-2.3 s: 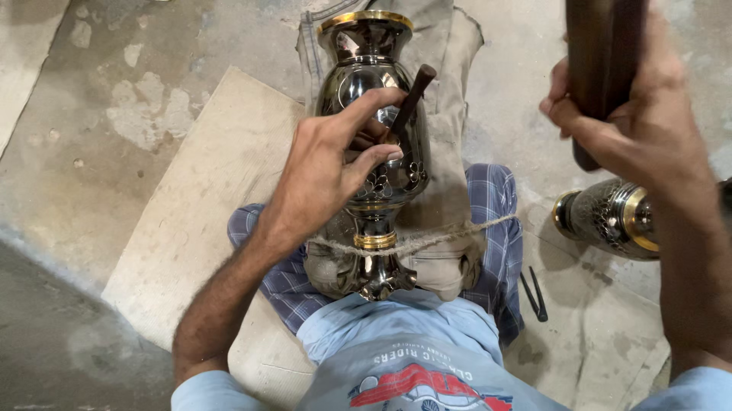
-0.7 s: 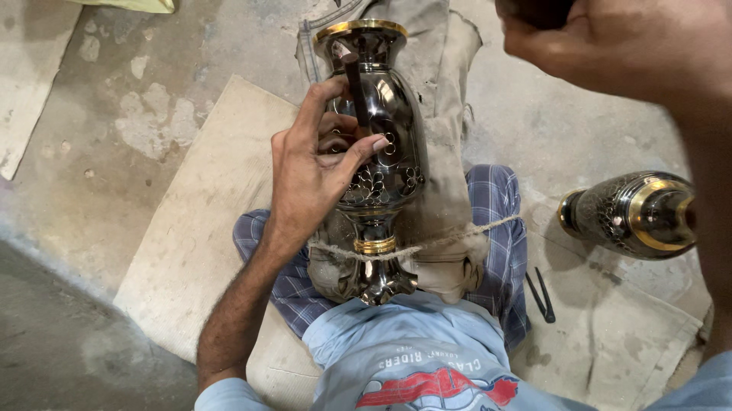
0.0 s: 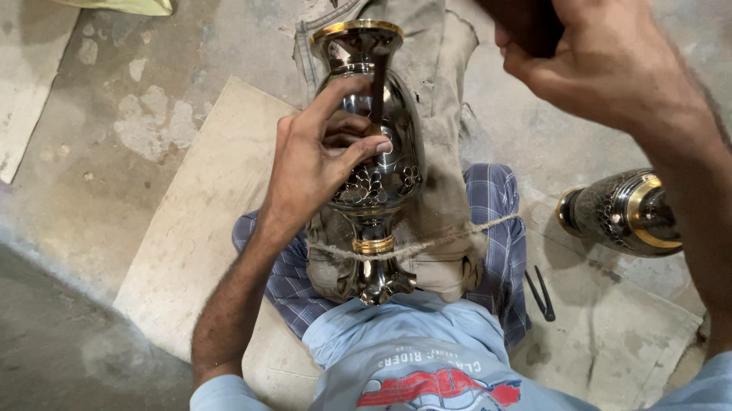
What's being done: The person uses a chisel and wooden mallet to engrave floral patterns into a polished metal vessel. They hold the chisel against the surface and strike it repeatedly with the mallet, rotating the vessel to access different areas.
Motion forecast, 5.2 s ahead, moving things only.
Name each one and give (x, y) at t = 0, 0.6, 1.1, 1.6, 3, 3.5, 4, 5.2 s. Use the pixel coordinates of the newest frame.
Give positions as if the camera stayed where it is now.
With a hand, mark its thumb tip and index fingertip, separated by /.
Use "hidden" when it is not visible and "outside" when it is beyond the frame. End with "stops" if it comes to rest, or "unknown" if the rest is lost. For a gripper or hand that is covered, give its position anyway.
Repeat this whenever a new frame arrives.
dark metal chisel: (377, 96) (419, 106) (437, 122) (451, 157) (381, 90) (372, 90) (375, 89) (296, 120)
flat wooden mallet: (524, 21) (475, 61) (499, 104) (541, 160) (619, 31) (578, 22) (471, 27) (470, 131)
left hand: (385, 143)/(370, 84) (397, 150)/(407, 93) (403, 158)/(438, 107) (403, 165)/(452, 137) (388, 140)/(374, 83) (386, 136)/(366, 82) (387, 137)/(368, 84) (285, 96)/(313, 97)
right hand: (511, 55)/(516, 7) (540, 126)/(536, 67) (520, 174)/(531, 122) (539, 173)/(565, 148) (584, 58)/(594, 51) (564, 44)/(572, 38) (548, 41)/(575, 46) (459, 202)/(444, 155)

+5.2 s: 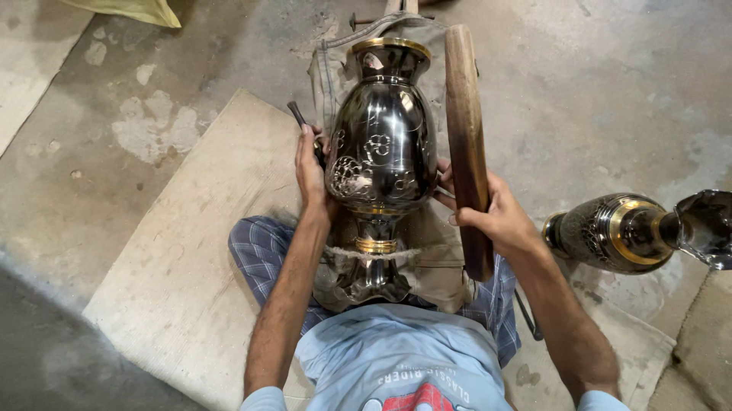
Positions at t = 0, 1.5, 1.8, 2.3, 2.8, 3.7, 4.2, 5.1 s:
dark metal chisel: (305, 129) (439, 128) (441, 132) (444, 134) (435, 121) (392, 105) (403, 112) (443, 129)
flat wooden mallet: (468, 151) (487, 158) (582, 111) (524, 126) (518, 98) (603, 39) (597, 60) (537, 114)
left hand: (298, 106)/(324, 110) (408, 165)/(436, 119) (411, 164)/(440, 121) (410, 163)/(440, 120) (409, 160)/(430, 114) (398, 152)/(389, 99) (402, 160)/(398, 103) (416, 167)/(439, 116)
right hand: (456, 217)/(443, 173) (517, 201)/(528, 154) (564, 172)/(584, 135) (564, 161)/(577, 121) (574, 134)/(580, 92) (575, 75)/(576, 40) (580, 99)/(577, 45) (580, 162)/(586, 127)

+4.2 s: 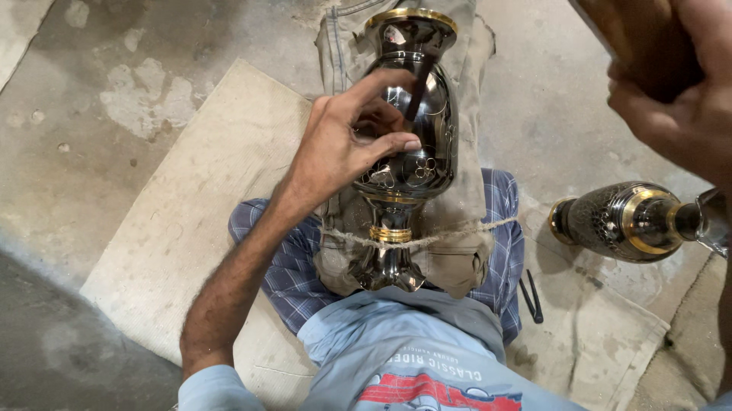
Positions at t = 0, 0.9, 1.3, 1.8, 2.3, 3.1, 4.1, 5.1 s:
dark metal chisel: (419, 91) (463, 112) (469, 120) (476, 145) (464, 181) (461, 188) (425, 109) (367, 100)
flat wooden mallet: (635, 40) (558, 97) (641, 92) (573, 136) (659, 216) (548, 192) (684, 83) (537, 24)
left hand: (415, 143)/(414, 81) (431, 151)/(459, 97) (431, 156)/(470, 104) (429, 165)/(478, 132) (409, 163)/(468, 155) (407, 159)/(462, 166) (402, 144)/(419, 98) (388, 144)/(367, 99)
right hand: (610, 83)/(615, 23) (598, 149)/(610, 112) (597, 161)/(626, 136) (590, 176)/(606, 152) (578, 194)/(604, 176) (572, 184)/(590, 172) (615, 133)/(627, 90) (561, 55)/(552, 8)

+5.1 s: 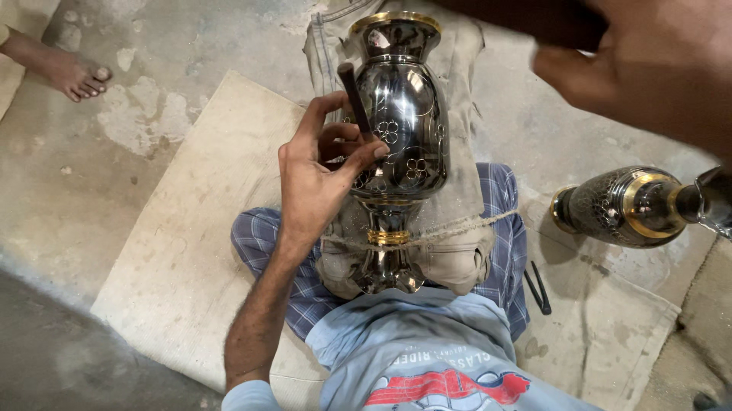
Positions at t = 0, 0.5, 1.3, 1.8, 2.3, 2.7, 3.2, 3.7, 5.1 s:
dark metal chisel: (357, 104) (393, 97) (433, 108) (427, 113) (434, 116) (439, 122) (445, 152) (433, 141) (351, 126)
flat wooden mallet: (520, 16) (541, 28) (597, 76) (587, 100) (580, 110) (602, 90) (668, 117) (642, 81) (457, 15)
left hand: (382, 146)/(357, 103) (400, 140)/(385, 84) (407, 150)/(427, 100) (402, 153)/(422, 102) (407, 159)/(425, 105) (409, 161)/(432, 112) (398, 171)/(443, 140) (398, 167)/(426, 128) (377, 152)/(349, 116)
right hand: (547, 46)/outside (576, 83)/(571, 10) (593, 142)/(610, 74) (585, 141)/(591, 98) (584, 138)/(593, 93) (584, 141)/(597, 97) (581, 151)/(610, 118) (585, 135)/(599, 100) (543, 38)/(546, 10)

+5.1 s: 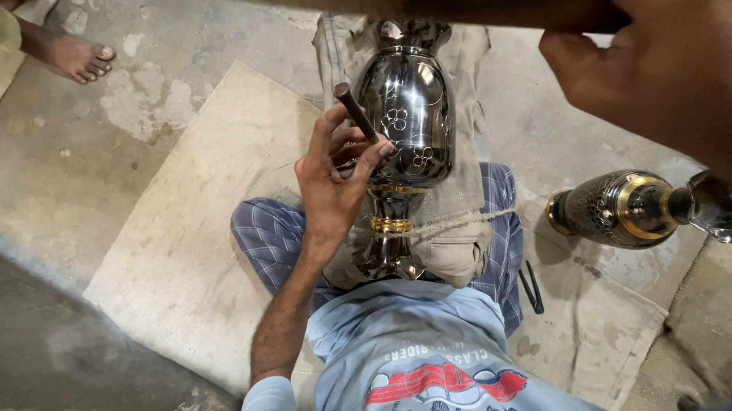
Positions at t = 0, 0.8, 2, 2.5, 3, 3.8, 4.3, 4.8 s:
dark metal chisel: (358, 116) (349, 122) (410, 103) (411, 93) (413, 100) (424, 115) (425, 123) (436, 144)
flat wooden mallet: (469, 10) (380, 36) (514, 66) (481, 42) (475, 45) (568, 57) (583, 73) (617, 113)
left hand: (383, 144)/(356, 107) (379, 151)/(351, 122) (406, 143)/(406, 88) (407, 142)/(404, 88) (406, 145)/(407, 96) (404, 148)/(419, 106) (406, 155)/(419, 111) (410, 164)/(438, 128)
right hand: (550, 36)/(555, 9) (529, 62)/(488, 19) (601, 111)/(598, 73) (577, 92)/(566, 28) (564, 95)/(553, 29) (569, 112)/(578, 65) (566, 137)/(598, 87) (579, 144)/(586, 125)

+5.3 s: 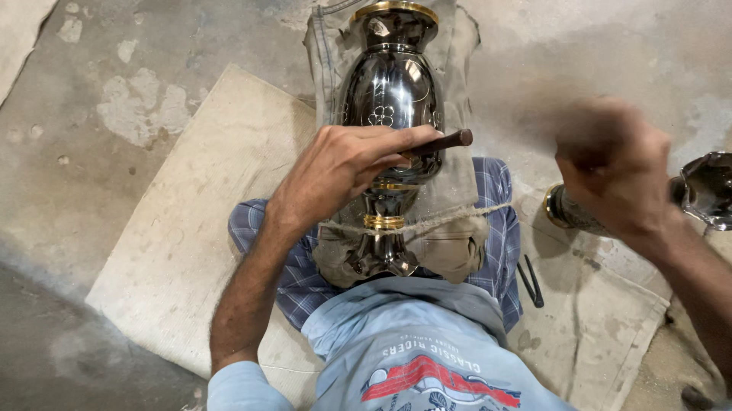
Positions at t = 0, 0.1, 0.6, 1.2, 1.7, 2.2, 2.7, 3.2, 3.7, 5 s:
dark metal chisel: (435, 145) (435, 143) (406, 127) (390, 128) (376, 131) (352, 140) (389, 115) (395, 124) (401, 118) (439, 151)
flat wooden mallet: (560, 123) (510, 111) (493, 74) (438, 75) (427, 81) (412, 91) (479, 40) (482, 72) (477, 69) (531, 135)
left hand: (401, 165)/(431, 133) (397, 163)/(427, 132) (392, 148)/(401, 117) (390, 153)/(382, 114) (386, 151)/(367, 121) (381, 156)/(355, 137) (399, 144)/(381, 104) (398, 148)/(388, 106) (400, 145)/(396, 108) (408, 169)/(432, 142)
right hand: (568, 130)/(574, 113) (568, 129)/(579, 108) (586, 114)/(575, 60) (560, 84)/(517, 21) (548, 75)/(503, 49) (536, 72)/(472, 32) (588, 87)/(547, 22) (598, 97)/(598, 62) (589, 98)/(565, 35) (591, 156)/(601, 122)

